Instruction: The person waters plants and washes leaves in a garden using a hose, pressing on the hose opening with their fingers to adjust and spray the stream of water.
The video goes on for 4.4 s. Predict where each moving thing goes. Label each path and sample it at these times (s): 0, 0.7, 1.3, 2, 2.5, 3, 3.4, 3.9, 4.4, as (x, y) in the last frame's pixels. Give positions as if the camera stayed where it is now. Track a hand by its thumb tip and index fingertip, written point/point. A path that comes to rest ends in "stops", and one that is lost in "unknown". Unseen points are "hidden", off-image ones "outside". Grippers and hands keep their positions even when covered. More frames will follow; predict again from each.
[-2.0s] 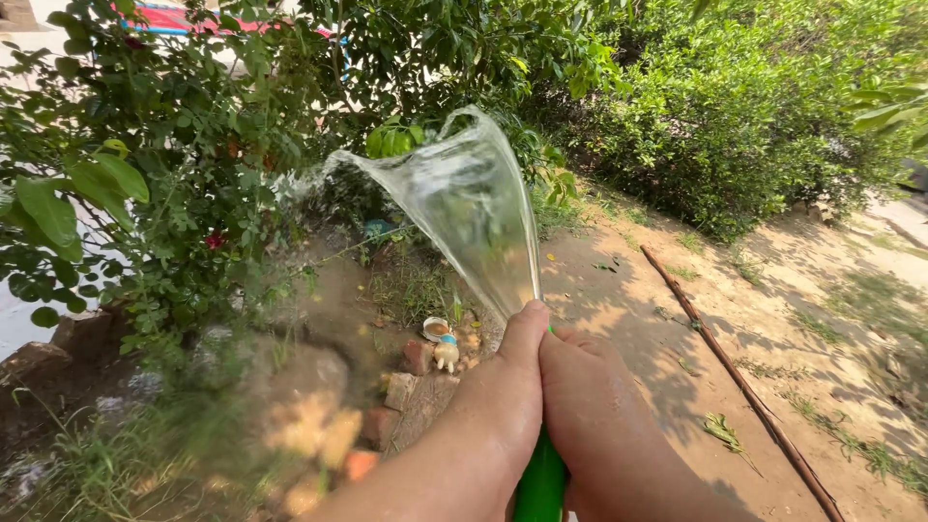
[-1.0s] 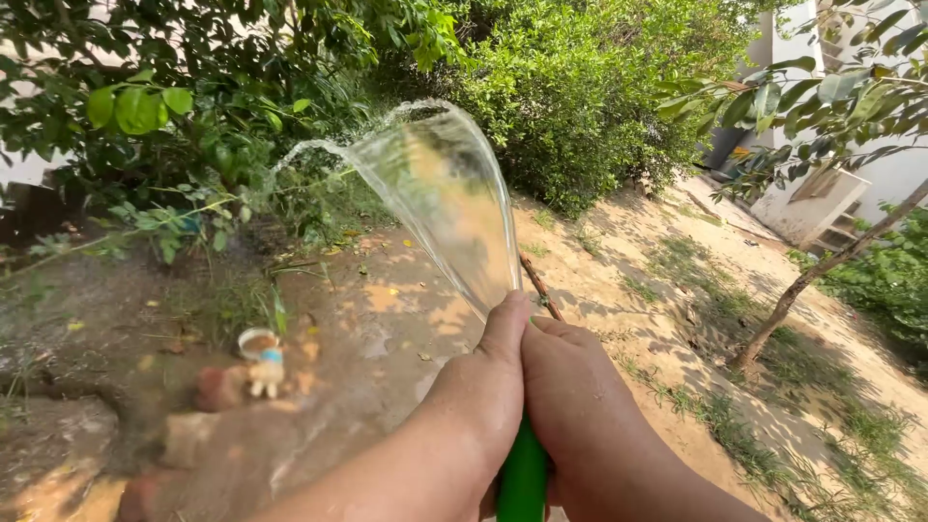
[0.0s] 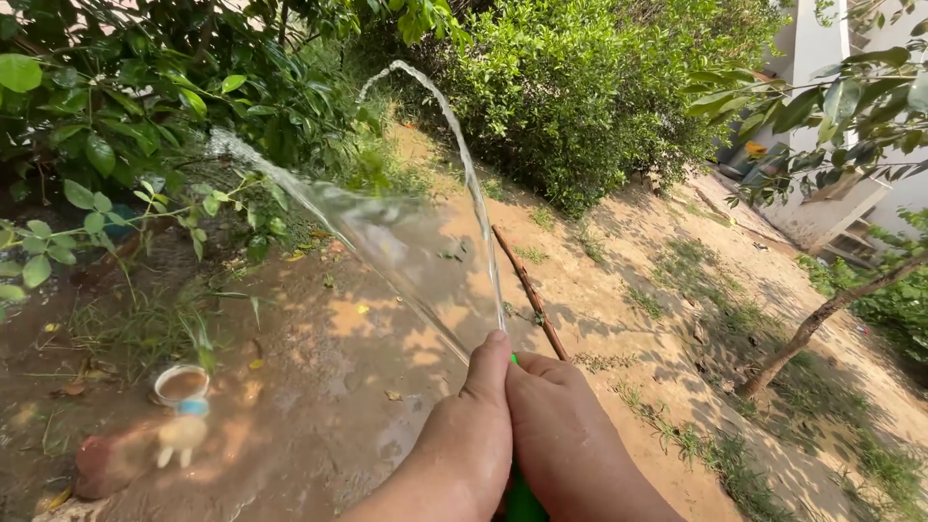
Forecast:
green garden hose: (522, 500) outside outside outside outside hidden hidden hidden hidden
left hand: (502, 330)/(512, 408) (600, 366)/(576, 431) (628, 404)/(574, 463) outside outside outside unknown
right hand: (488, 356)/(468, 392) (581, 388)/(553, 411) (610, 430)/(585, 479) outside outside outside outside unknown

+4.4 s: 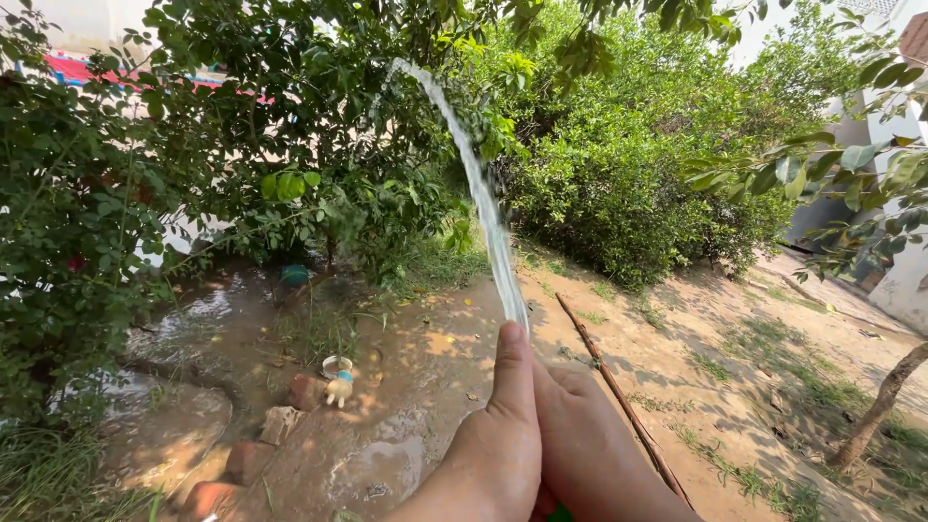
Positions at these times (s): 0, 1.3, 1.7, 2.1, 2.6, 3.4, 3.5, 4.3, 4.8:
green garden hose: (560, 515) (654, 333) (664, 310) (680, 304) (700, 321) (711, 313) (711, 319) (708, 365) (657, 367)
left hand: (514, 326)/(564, 454) (616, 236)/(646, 305) (629, 227)/(660, 287) (647, 233)/(671, 286) (668, 259)/(680, 311) (686, 235)/(715, 298) (688, 237)/(716, 302) (680, 258)/(706, 345) (615, 260)/(648, 343)
right hand: (517, 334)/(512, 415) (619, 240)/(623, 285) (634, 236)/(633, 270) (651, 239)/(647, 273) (673, 260)/(668, 289) (692, 244)/(683, 275) (691, 247)/(684, 280) (680, 266)/(677, 311) (620, 262)/(613, 308)

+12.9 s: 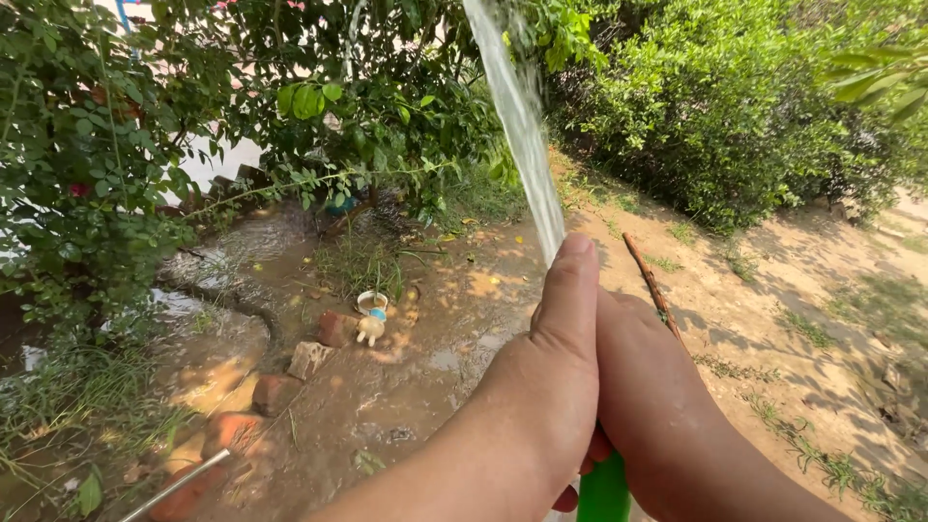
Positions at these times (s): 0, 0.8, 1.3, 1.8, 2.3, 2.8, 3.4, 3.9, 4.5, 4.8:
green garden hose: (603, 487) (729, 345) outside outside outside outside outside outside outside outside
left hand: (576, 247)/(623, 390) (611, 186)/(780, 422) (545, 199)/(630, 512) (92, 285)/outside (5, 361)/outside (190, 418)/outside (267, 447)/outside (270, 474)/outside (282, 490)/outside (289, 491)/outside

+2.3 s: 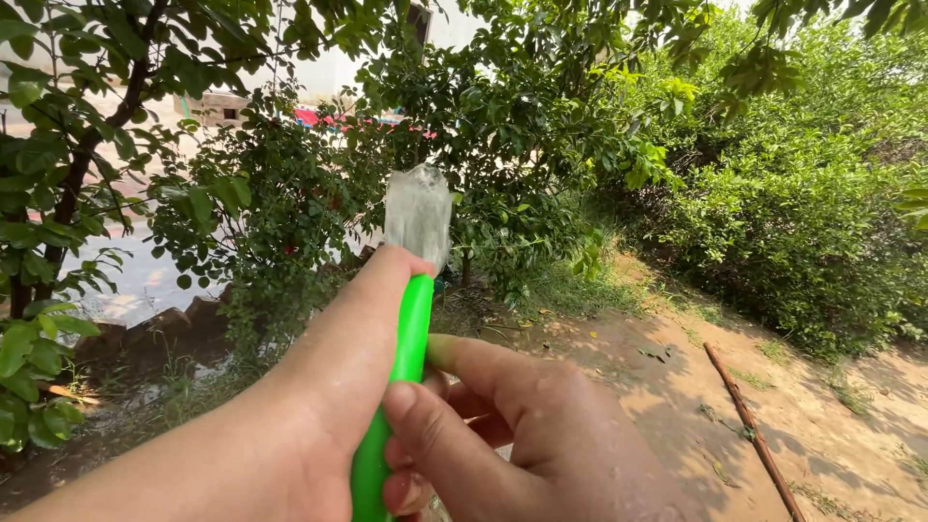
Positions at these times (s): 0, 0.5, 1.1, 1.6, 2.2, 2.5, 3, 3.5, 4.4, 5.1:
green garden hose: (402, 377) (433, 401) (453, 424) (453, 438) (454, 447) (459, 450) (457, 458) (301, 459) (139, 475) (113, 450)
left hand: (419, 269)/(414, 372) (439, 322)/(448, 392) (463, 346)/(467, 417) (464, 357)/(471, 432) (465, 370)/(467, 447) (467, 373)/(473, 449) (462, 376)/(473, 450) (309, 377)/(328, 457) (137, 391)/(225, 467) (111, 391)/(211, 453)
right hand: (404, 401)/(393, 361) (431, 443)/(415, 411) (438, 474)/(436, 440) (438, 490)/(434, 453) (441, 499)/(435, 471) (446, 506)/(442, 470) (441, 509)/(437, 489) outside/(272, 497) outside/(106, 504) outside/(74, 489)

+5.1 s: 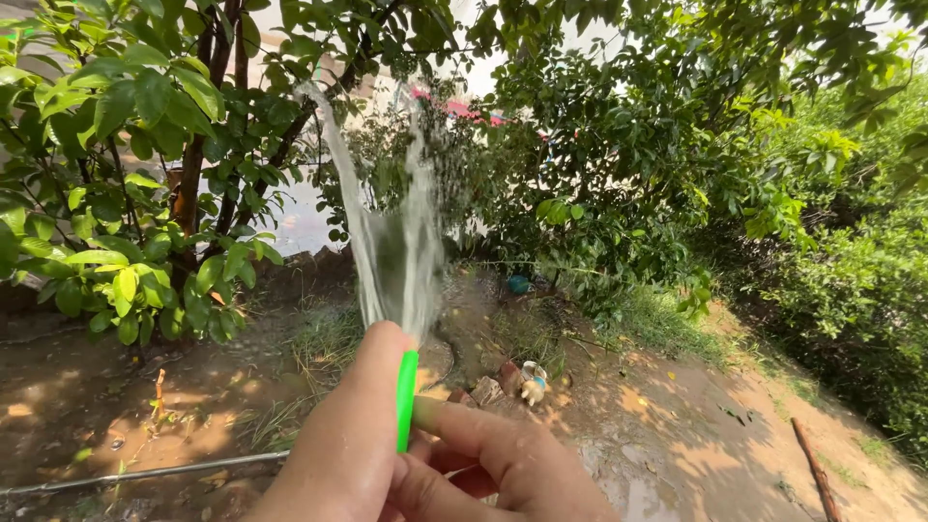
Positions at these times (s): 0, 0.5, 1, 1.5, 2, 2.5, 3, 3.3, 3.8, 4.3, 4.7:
green garden hose: (406, 403) (479, 405) (471, 406) (553, 398) (627, 434) (633, 467) (614, 476) (538, 471) (423, 473) (400, 476) (420, 476)
left hand: (412, 353)/(457, 426) (513, 403)/(501, 434) (453, 290)/(435, 276) (535, 326)/(534, 341) (615, 337)/(633, 430) (618, 358)/(643, 456) (601, 376)/(619, 465) (510, 374)/(532, 459) (384, 368)/(418, 461) (367, 379)/(405, 448) (388, 387)/(426, 455)
right hand: (394, 461)/(371, 426) (477, 464)/(447, 423) (543, 462)/(507, 429) (590, 449)/(548, 415) (646, 381)/(617, 435) (649, 400)/(645, 464) (631, 414)/(609, 457) (547, 418)/(530, 464) (422, 404)/(423, 463) (396, 410)/(388, 467) (421, 418)/(417, 470)

